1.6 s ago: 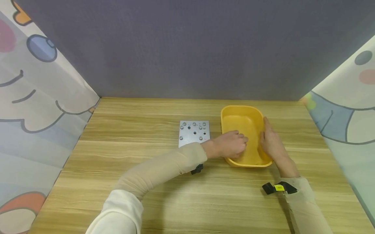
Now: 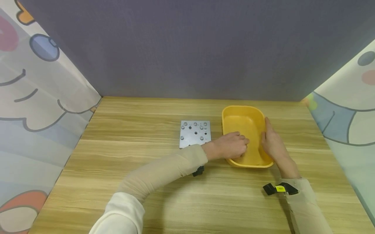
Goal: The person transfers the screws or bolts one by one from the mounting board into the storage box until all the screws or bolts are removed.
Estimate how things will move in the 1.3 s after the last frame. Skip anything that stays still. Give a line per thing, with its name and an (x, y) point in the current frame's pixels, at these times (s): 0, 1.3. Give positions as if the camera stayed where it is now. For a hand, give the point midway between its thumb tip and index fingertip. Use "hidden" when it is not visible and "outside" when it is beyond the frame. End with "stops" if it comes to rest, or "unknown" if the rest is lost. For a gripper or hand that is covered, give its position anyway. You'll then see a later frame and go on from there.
left hand: (245, 153) (237, 148)

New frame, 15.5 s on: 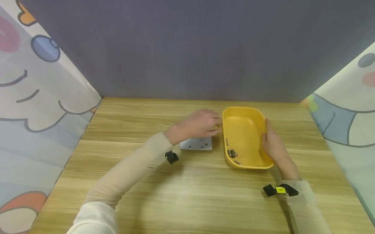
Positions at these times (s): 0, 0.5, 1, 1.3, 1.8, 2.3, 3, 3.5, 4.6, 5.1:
left hand: (221, 129) (209, 126) (200, 126) (195, 126) (188, 125) (184, 125) (184, 125) (184, 124) (186, 123) (188, 123)

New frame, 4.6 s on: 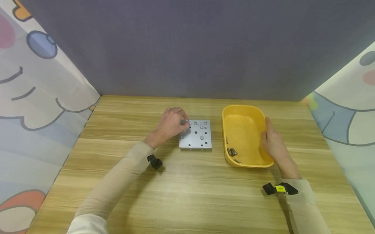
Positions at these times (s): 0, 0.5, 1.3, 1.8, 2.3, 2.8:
small silver screw: (187, 121) (189, 121) (196, 121) (202, 120) (212, 120) (221, 121)
left hand: (186, 122) (188, 122) (196, 122) (202, 121) (212, 120) (222, 121)

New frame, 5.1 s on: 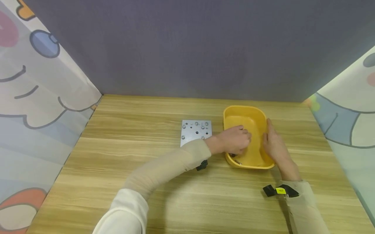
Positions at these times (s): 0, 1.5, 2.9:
left hand: (247, 148) (248, 151) (241, 127)

